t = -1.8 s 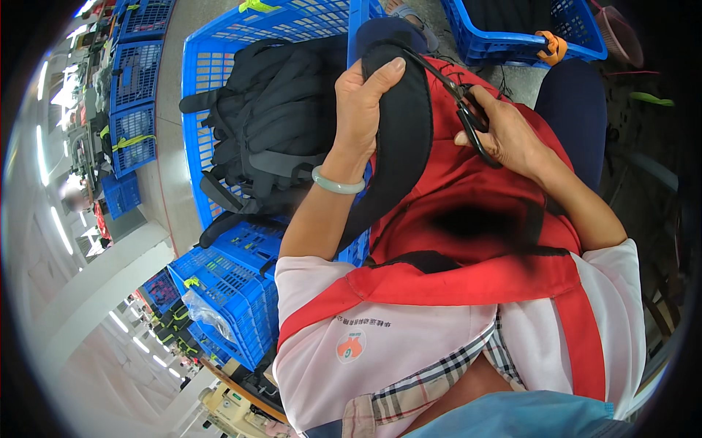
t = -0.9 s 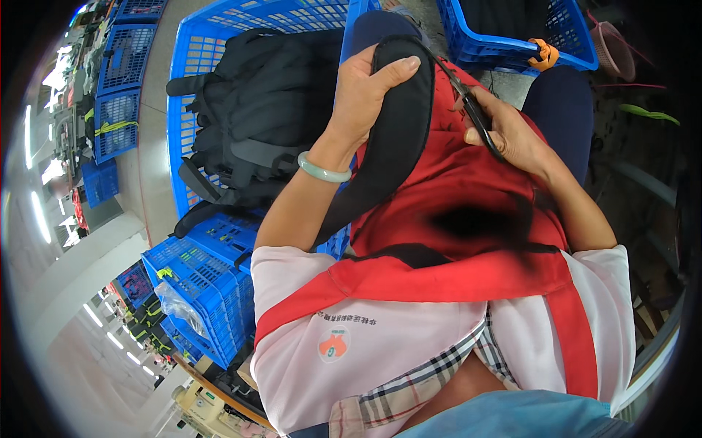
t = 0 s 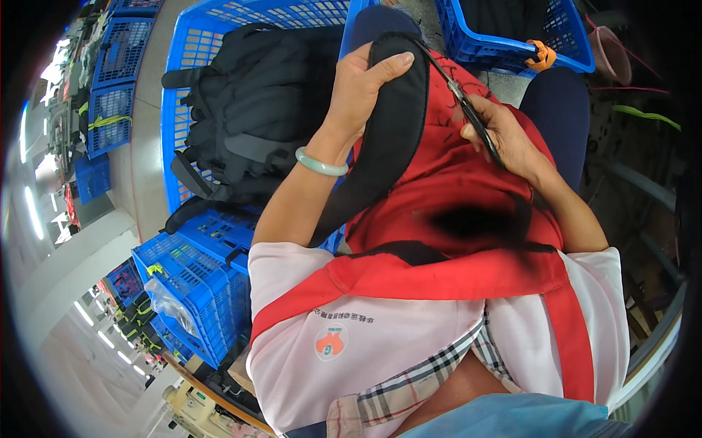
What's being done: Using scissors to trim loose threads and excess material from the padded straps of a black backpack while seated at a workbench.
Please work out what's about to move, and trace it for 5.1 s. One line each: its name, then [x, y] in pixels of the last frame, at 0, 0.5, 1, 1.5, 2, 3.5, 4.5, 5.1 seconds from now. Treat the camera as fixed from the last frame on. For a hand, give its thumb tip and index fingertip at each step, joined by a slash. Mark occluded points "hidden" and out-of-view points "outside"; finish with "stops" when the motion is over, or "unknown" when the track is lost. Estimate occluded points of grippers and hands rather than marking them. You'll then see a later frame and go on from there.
black-handled scissors: [455, 89] [468, 97] [494, 113] [503, 121] [519, 124] [518, 92] [473, 92] [467, 119]
black padded strap: [382, 162] [384, 169] [389, 177] [391, 179] [397, 179] [398, 177] [336, 49] [347, 51]
left hand: [409, 59]/[413, 57] [424, 80]/[427, 73] [449, 102]/[452, 94] [455, 106]/[459, 99] [472, 121]/[475, 111] [487, 132]/[489, 124] [410, 96]/[403, 70] [412, 104]/[405, 72]
right hand: [454, 133]/[468, 128] [469, 138]/[476, 130] [497, 157]/[498, 132] [504, 158]/[515, 155] [529, 163]/[531, 152] [528, 142]/[539, 116] [468, 146]/[474, 106] [471, 174]/[483, 139]

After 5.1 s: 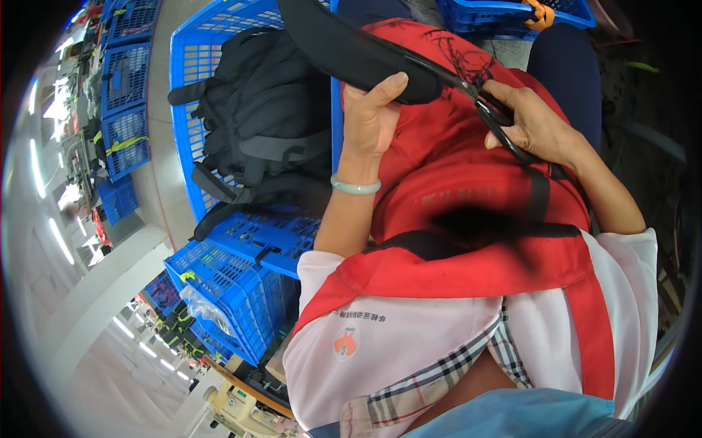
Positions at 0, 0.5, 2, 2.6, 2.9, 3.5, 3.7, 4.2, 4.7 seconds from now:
black-handled scissors: [468, 89] [463, 87] [460, 90] [460, 90] [453, 88] [451, 86] [451, 87] [439, 81] [446, 80]
black padded strap: [327, 42] [338, 45] [329, 53] [329, 54] [328, 55] [332, 54] [336, 56] [323, 54] [336, 58]
left hand: [405, 82]/[391, 51] [416, 85]/[406, 64] [403, 87]/[394, 65] [404, 88]/[394, 66] [403, 89]/[394, 67] [409, 88]/[399, 67] [385, 79]/[379, 62] [399, 84]/[386, 63] [394, 85]/[386, 65]
right hand: [481, 146]/[490, 108] [473, 137]/[487, 110] [473, 157]/[473, 96] [471, 152]/[476, 94] [464, 140]/[477, 100] [458, 128]/[475, 100] [459, 124]/[475, 98] [458, 112]/[456, 83] [460, 126]/[460, 81]

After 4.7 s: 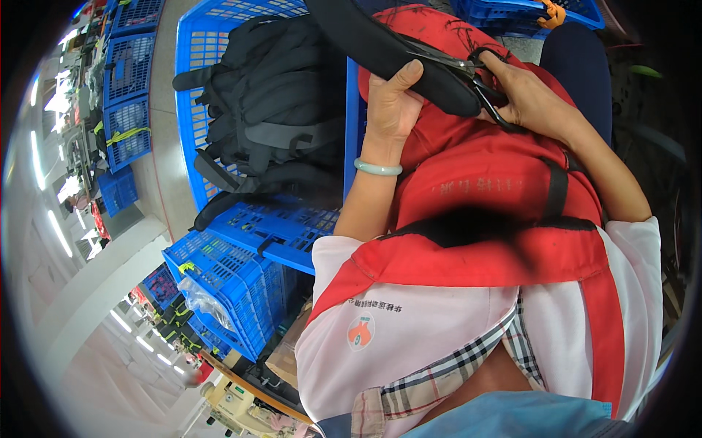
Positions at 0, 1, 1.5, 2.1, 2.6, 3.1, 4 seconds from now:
black-handled scissors: [466, 67] [458, 66] [459, 60] [462, 61] [452, 61] [450, 59] [443, 53]
black padded strap: [360, 35] [360, 37] [360, 28] [361, 30] [360, 27] [359, 24] [352, 22]
left hand: [418, 65]/[409, 46] [412, 63]/[404, 44] [411, 55]/[399, 35] [415, 59]/[403, 38] [414, 59]/[398, 36] [416, 58]/[408, 38] [413, 56]/[407, 39]
right hand: [480, 112]/[480, 68] [478, 96]/[478, 76] [473, 89]/[474, 67] [476, 100]/[478, 67] [464, 86]/[468, 68] [457, 84]/[467, 73] [448, 74]/[455, 63]

